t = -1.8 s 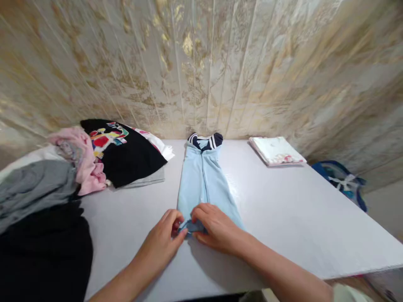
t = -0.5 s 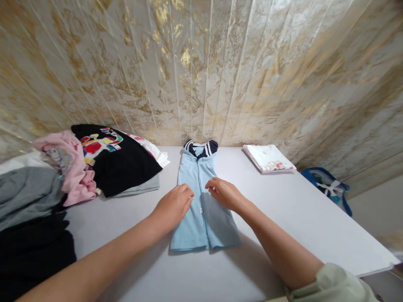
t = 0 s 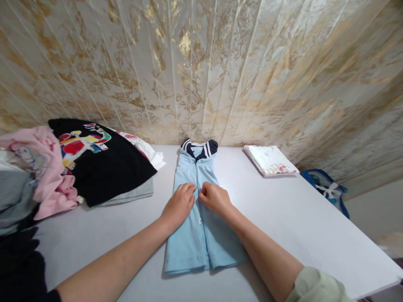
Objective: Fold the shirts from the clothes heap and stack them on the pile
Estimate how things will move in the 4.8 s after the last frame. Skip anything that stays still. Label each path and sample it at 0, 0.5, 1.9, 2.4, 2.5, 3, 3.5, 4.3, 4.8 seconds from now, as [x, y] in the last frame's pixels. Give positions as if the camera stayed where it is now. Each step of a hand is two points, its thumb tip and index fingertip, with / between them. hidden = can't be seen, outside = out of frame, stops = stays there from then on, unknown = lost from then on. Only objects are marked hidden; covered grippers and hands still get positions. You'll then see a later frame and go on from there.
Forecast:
light blue shirt with navy striped collar: [198, 201] [200, 199] [195, 207] [196, 207] [196, 209] [196, 207] [196, 207] [196, 212] [196, 214]
left hand: [193, 196]/[199, 189] [200, 207]/[207, 207] [195, 203]/[194, 205] [190, 200]/[191, 201] [190, 199]/[191, 201] [189, 193]/[195, 194] [196, 201]/[195, 188] [191, 226]/[195, 208] outside/[204, 263]
right hand: [203, 193]/[203, 194] [213, 187]/[209, 189] [204, 192]/[197, 191] [198, 176]/[198, 177] [195, 173]/[197, 174] [198, 172]/[198, 170] [195, 175]/[191, 171] [195, 192]/[190, 184] [195, 196]/[189, 190]

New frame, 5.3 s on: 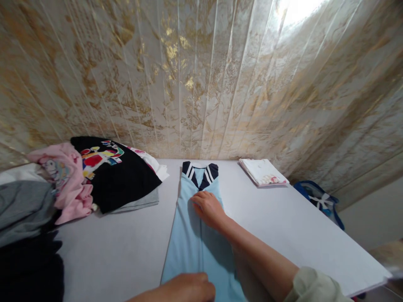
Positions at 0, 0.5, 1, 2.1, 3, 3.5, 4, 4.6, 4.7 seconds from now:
light blue shirt with navy striped collar: [200, 233] [201, 232] [199, 221] [199, 208] [199, 208] stops
left hand: outside [193, 201]/[194, 189] [197, 182]/[201, 177] [203, 184]/[206, 180] [203, 183]/[205, 181] [193, 169]/[195, 171] [187, 168]/[186, 170] stops
right hand: [195, 206]/[190, 203] [202, 200]/[200, 191] [197, 198]/[199, 185] [217, 166]/[215, 165] [190, 165]/[190, 162] [191, 163]/[192, 163] [187, 162]/[188, 164] [190, 160]/[190, 160] [189, 162]/[189, 160]

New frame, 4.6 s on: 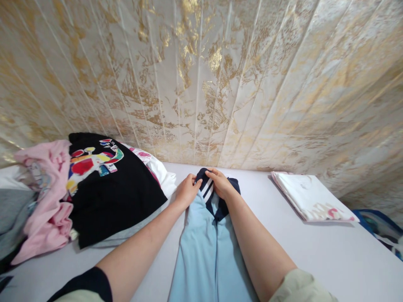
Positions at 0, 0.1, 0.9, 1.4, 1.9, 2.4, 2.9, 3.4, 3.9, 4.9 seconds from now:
light blue shirt with navy striped collar: [215, 240] [215, 240] [215, 240] [216, 243] [215, 240] [215, 239] [213, 239] [213, 239] [212, 240] [212, 271]
left hand: [200, 180]/[197, 182] [198, 180]/[197, 182] [201, 180]/[204, 177] [213, 191]/[212, 182] [225, 213]/[224, 209] [228, 211]/[226, 206] [230, 212]/[225, 196] [229, 210]/[225, 194] [230, 203]/[222, 187] [213, 189]/[217, 183]
right hand: [206, 172]/[206, 171] [205, 175]/[204, 170] [219, 165]/[215, 158] [226, 182]/[227, 175] [223, 181]/[226, 184] [222, 176]/[224, 180] [226, 177]/[226, 177] [229, 177]/[230, 179] [220, 178]/[221, 178] [222, 200]/[222, 187]

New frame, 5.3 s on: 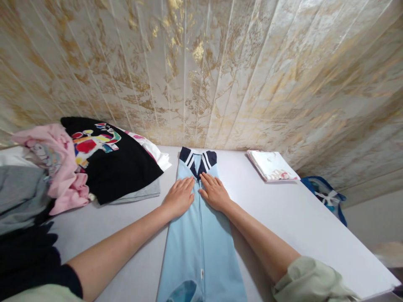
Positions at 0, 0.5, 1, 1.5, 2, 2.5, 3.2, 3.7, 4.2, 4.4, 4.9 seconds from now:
light blue shirt with navy striped collar: [200, 221] [199, 224] [199, 224] [199, 224] [199, 223] [199, 201] [199, 195] [199, 192] [198, 190] stops
left hand: [192, 194]/[195, 181] [192, 195]/[195, 184] [159, 230]/[169, 223] outside/[168, 289] outside [190, 214]/[189, 215] [183, 198]/[180, 198] [179, 195]/[183, 185] [190, 195]/[193, 184] [204, 220]/[205, 200] [213, 199]/[220, 198]
right hand: [200, 190]/[200, 175] [204, 193]/[200, 182] [230, 232]/[215, 226] outside/[227, 297] outside [221, 212]/[213, 202] [221, 203]/[218, 194] [221, 203]/[219, 187] [224, 197]/[224, 185] [223, 205]/[221, 192] [228, 220]/[218, 196]

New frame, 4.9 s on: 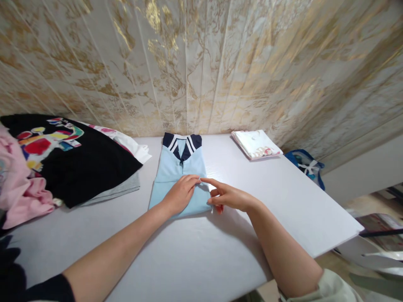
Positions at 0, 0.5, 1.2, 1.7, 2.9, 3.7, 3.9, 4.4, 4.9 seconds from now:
left hand: [196, 185]/[204, 183] [197, 188]/[203, 185] [202, 177]/[201, 177] [195, 174]/[202, 176] [198, 175]/[205, 167] [190, 209]/[196, 210] [156, 207]/[157, 212] [153, 213]/[148, 216] [153, 215]/[149, 215]
right hand: [209, 202]/[200, 181] [212, 199]/[209, 193] [214, 201]/[214, 198] [210, 200]/[207, 195] [212, 193]/[218, 202] [202, 196]/[206, 200] [204, 192]/[208, 197] [163, 183]/[162, 179] [159, 180]/[158, 178]

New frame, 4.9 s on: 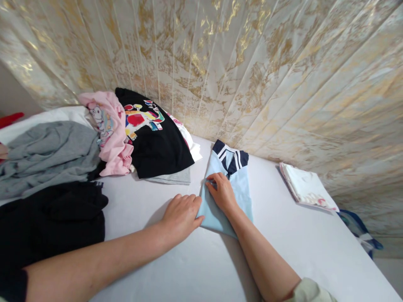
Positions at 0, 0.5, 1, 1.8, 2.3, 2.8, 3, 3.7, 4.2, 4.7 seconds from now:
light blue shirt with navy striped collar: [227, 190] [227, 190] [230, 193] [231, 191] [233, 193] [250, 246] [233, 219] [226, 212] [228, 211] [227, 217]
left hand: [201, 215]/[197, 213] [208, 227]/[214, 204] [237, 246]/[238, 212] [207, 220]/[219, 214] [198, 216]/[213, 216] [236, 214]/[230, 217] [232, 185]/[225, 188] [220, 186]/[213, 186] [218, 183]/[203, 176] [214, 225]/[200, 196]
right hand: [209, 183]/[208, 181] [226, 217]/[226, 197] [227, 231]/[230, 206] [252, 232]/[242, 225] [262, 241]/[247, 233] [290, 230]/[285, 233] [258, 197]/[255, 199] [249, 197]/[250, 197] [241, 194]/[239, 181] [219, 195]/[218, 180]

